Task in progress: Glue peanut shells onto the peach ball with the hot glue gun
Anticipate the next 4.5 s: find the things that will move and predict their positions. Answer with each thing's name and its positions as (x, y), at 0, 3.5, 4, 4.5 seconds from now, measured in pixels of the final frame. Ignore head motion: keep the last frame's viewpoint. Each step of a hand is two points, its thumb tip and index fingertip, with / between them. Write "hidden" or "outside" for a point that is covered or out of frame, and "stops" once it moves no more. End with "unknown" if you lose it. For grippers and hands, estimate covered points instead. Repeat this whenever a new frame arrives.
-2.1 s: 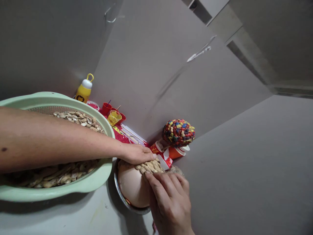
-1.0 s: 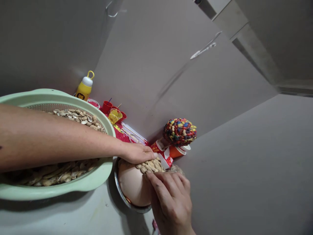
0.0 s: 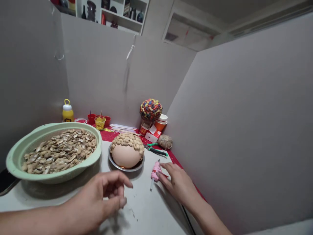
pink hot glue gun: (156, 172) hidden hidden (165, 180)
left hand: (131, 198)/(131, 187) (69, 133)/(70, 129) unknown

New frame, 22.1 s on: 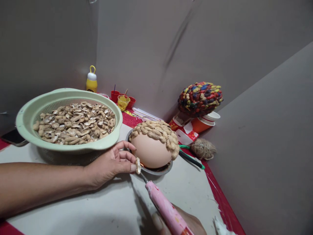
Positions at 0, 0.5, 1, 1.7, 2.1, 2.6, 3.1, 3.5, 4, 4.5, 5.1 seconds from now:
pink hot glue gun: hidden (230, 232) (177, 180) (178, 186) stops
peach ball partly covered in peanut shells: (154, 144) (154, 144) (154, 144) (154, 144) (156, 142) (158, 143) (162, 145) (162, 146) (164, 146) (163, 146) (157, 142)
peanut shell half: (138, 166) (139, 174) (147, 184) (158, 162) (148, 144) (162, 141) hidden hidden hidden (172, 141) (167, 135)
left hand: (139, 168)/(134, 151) (142, 179)/(133, 163) (151, 192)/(137, 173) (167, 168)/(152, 140) (152, 145)/(143, 128) (168, 142)/(166, 133) (167, 142)/(169, 149) (165, 139)/(162, 144) (167, 143)/(165, 145) (164, 145)/(176, 148) (173, 115)/(170, 113)

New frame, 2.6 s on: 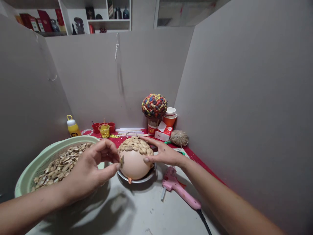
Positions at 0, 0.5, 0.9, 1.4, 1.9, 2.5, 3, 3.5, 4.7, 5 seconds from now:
peanut shell half: (121, 162) hidden hidden hidden (140, 154) (135, 151) (132, 153) (133, 153) (137, 154) (137, 154)
left hand: (121, 162)/(118, 158) (133, 158)/(138, 161) (135, 155)/(136, 158) (137, 157)/(138, 158) (134, 160)/(142, 158) (134, 135)/(137, 131) (137, 141)/(139, 136) (138, 142)/(140, 137) (134, 156)/(138, 138) (134, 155)/(138, 138)
right hand: (144, 161)/(137, 136) (144, 159)/(139, 135) (145, 158)/(139, 135) (145, 159)/(140, 135) (145, 159)/(140, 136) (147, 152)/(144, 144) (135, 156)/(135, 157) (136, 156)/(135, 158) (143, 159)/(140, 159) (142, 159)/(139, 159)

